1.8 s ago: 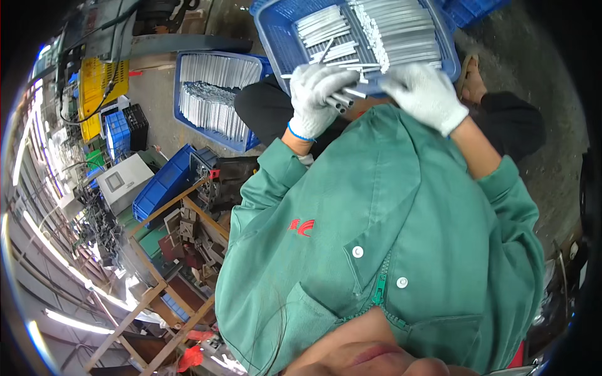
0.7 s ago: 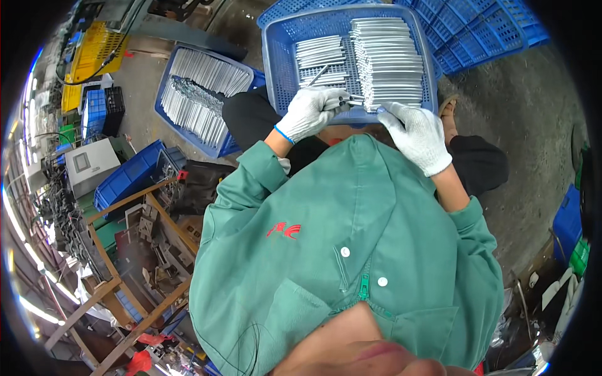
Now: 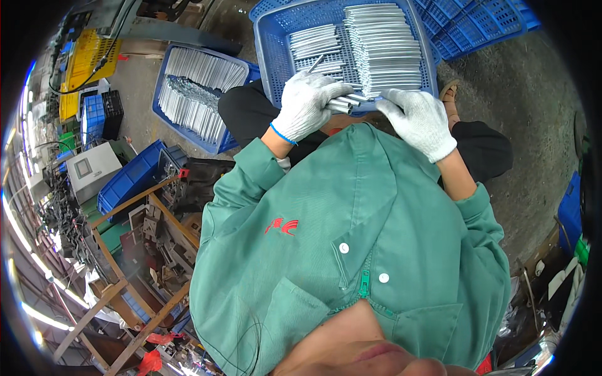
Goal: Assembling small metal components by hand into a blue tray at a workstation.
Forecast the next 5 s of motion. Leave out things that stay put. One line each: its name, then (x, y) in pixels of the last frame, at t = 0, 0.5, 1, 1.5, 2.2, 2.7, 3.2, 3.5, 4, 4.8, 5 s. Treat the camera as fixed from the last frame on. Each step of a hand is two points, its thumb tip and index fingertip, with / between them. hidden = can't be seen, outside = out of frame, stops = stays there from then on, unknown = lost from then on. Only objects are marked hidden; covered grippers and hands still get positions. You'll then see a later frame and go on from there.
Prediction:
bundle of silver metal tubes: (340, 102) (339, 102) (330, 89) (335, 86) (338, 96) (337, 97) (333, 90) (333, 90) (337, 98) stops
left hand: (339, 102)/(348, 88) (340, 103)/(349, 89) (324, 94)/(331, 83) (336, 94)/(338, 87) (340, 97)/(350, 85) (340, 98)/(350, 87) (327, 96)/(331, 87) (334, 99)/(336, 90) (340, 102)/(348, 94) (346, 98)/(353, 87) (341, 99)/(347, 87)
right hand: (382, 104)/(388, 99) (381, 104)/(384, 104) (381, 100)/(388, 95) (379, 103)/(382, 96) (379, 103)/(384, 103) (379, 98)/(383, 95) (378, 102)/(384, 96) (376, 105)/(382, 101) (376, 104)/(382, 94) (377, 103)/(379, 104) (373, 102)/(371, 104)

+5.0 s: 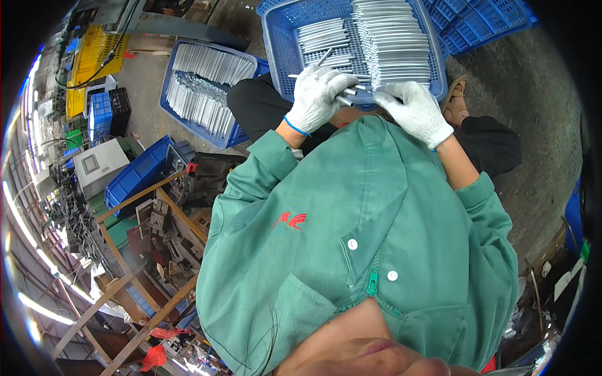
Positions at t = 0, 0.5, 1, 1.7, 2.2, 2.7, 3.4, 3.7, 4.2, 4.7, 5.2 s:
bundle of silver metal tubes: (341, 92) (338, 84) (342, 87) (341, 90) (338, 89) (336, 82) (341, 88) (332, 84) (335, 84) (336, 79) (340, 69)
small blue-handled deburring tool: (378, 89) (379, 93) (376, 92) (377, 92) (370, 89) (379, 90) (376, 88) (374, 87) (372, 89) (386, 94) (393, 111)
left hand: (349, 91)/(355, 79) (335, 88)/(335, 85) (347, 92)/(351, 86) (352, 87)/(359, 79) (351, 93)/(354, 82) (336, 87)/(334, 79) (353, 94)/(353, 87) (356, 91)/(352, 83) (356, 92)/(355, 84) (344, 80)/(343, 75) (340, 76)/(338, 66)
right hand: (381, 93)/(379, 97) (383, 100)/(388, 94) (380, 96)/(385, 93) (384, 92)/(387, 94) (376, 98)/(377, 98) (383, 94)/(387, 93) (377, 96)/(384, 87) (378, 93)/(384, 90) (383, 89)/(385, 86) (389, 95)/(391, 91) (395, 115)/(399, 113)

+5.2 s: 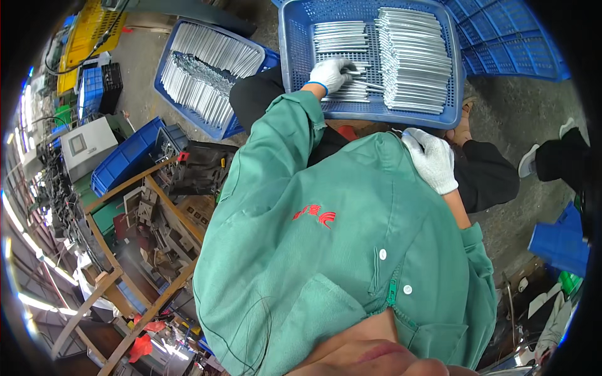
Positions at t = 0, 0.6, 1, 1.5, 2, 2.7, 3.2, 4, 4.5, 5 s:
bundle of silver metal tubes: hidden hidden hidden hidden (415, 61) (410, 66) (412, 87) (360, 96) (362, 110) (357, 116)
small blue-handled deburring tool: (404, 133) (404, 133) (406, 135) (405, 136) (409, 135) (396, 133) (403, 129) (418, 120) (408, 118) (406, 117)
left hand: (350, 81)/(350, 69) (345, 81)/(353, 53) (343, 58)/(346, 32) (370, 66)/(370, 34) (423, 79)/(427, 58) (424, 73)/(424, 65) (428, 90)/(435, 84) (357, 103)/(371, 95) (362, 112)/(376, 97) (359, 115)/(372, 101)
right hand: (406, 139)/(409, 135) (407, 139)/(410, 133) (409, 142)/(412, 136) (407, 143)/(411, 137) (411, 144)/(415, 136) (399, 140)/(403, 137) (391, 136)/(400, 135) (421, 131)/(429, 114) (413, 131)/(421, 121) (411, 124)/(414, 115)

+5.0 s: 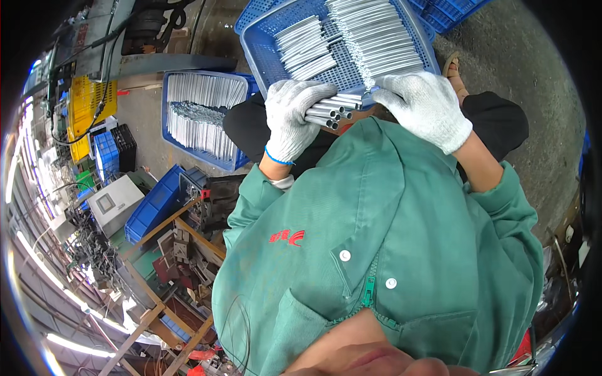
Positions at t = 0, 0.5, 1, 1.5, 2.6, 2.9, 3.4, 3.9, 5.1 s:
bundle of silver metal tubes: (327, 109) (323, 110) (317, 78) (319, 93) (321, 118) (320, 118) (316, 84) (313, 91) (324, 107)
small blue-handled deburring tool: (373, 92) (365, 108) (375, 88) (373, 89) (367, 100) (366, 101) (375, 89) (377, 91) (369, 102)
left hand: (331, 108)/(335, 90) (329, 108)/(331, 93) (315, 91)/(312, 80) (318, 100)/(326, 84) (331, 113)/(330, 95) (331, 114)/(332, 96) (316, 92)/(315, 81) (325, 99)/(323, 92) (323, 107)/(331, 94)
right hand: (378, 97)/(382, 87) (377, 106)/(385, 108) (382, 90)/(386, 90) (378, 95)/(384, 84) (376, 102)/(381, 98) (375, 102)/(379, 102) (380, 92)/(385, 89) (382, 96)/(387, 90) (380, 104)/(386, 104)

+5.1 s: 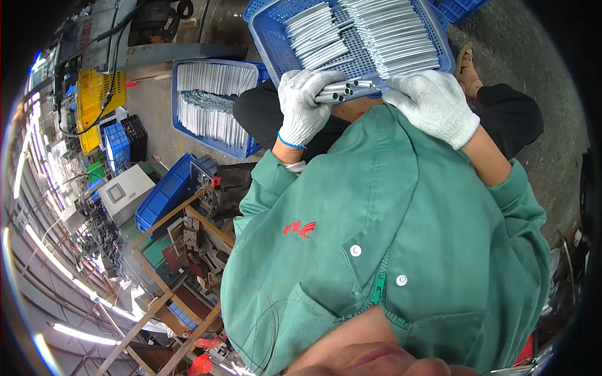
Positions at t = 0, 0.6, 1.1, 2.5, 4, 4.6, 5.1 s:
bundle of silver metal tubes: (335, 92) (328, 80) (324, 72) (337, 90) (330, 81) (335, 89) (333, 92)
small blue-handled deburring tool: (382, 87) (387, 71) (389, 77) (383, 86) (382, 81) stops
right hand: (393, 89)/(399, 90) (391, 79)/(395, 72) (396, 78)/(399, 72) (392, 89)/(402, 90) (392, 83)/(395, 81) (389, 87)/(395, 85) (388, 83)/(394, 80)

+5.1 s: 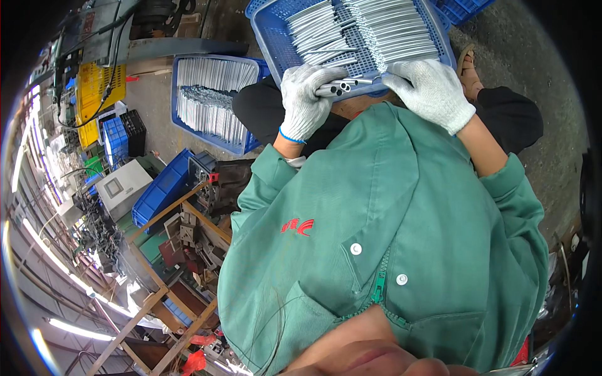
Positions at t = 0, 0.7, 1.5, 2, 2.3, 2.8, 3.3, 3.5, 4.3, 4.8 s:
bundle of silver metal tubes: (333, 88) (330, 68) (339, 88) (338, 95) (338, 95) (330, 75) (328, 69) (334, 72) (336, 75) (340, 83)
left hand: (338, 87)/(344, 74) (323, 76)/(324, 67) (344, 90)/(353, 76) (350, 91)/(353, 73) (349, 89)/(353, 73) (333, 81)/(336, 69) (336, 80)/(337, 71) (343, 82)/(344, 72) (322, 87)/(345, 74) (332, 86)/(346, 70)

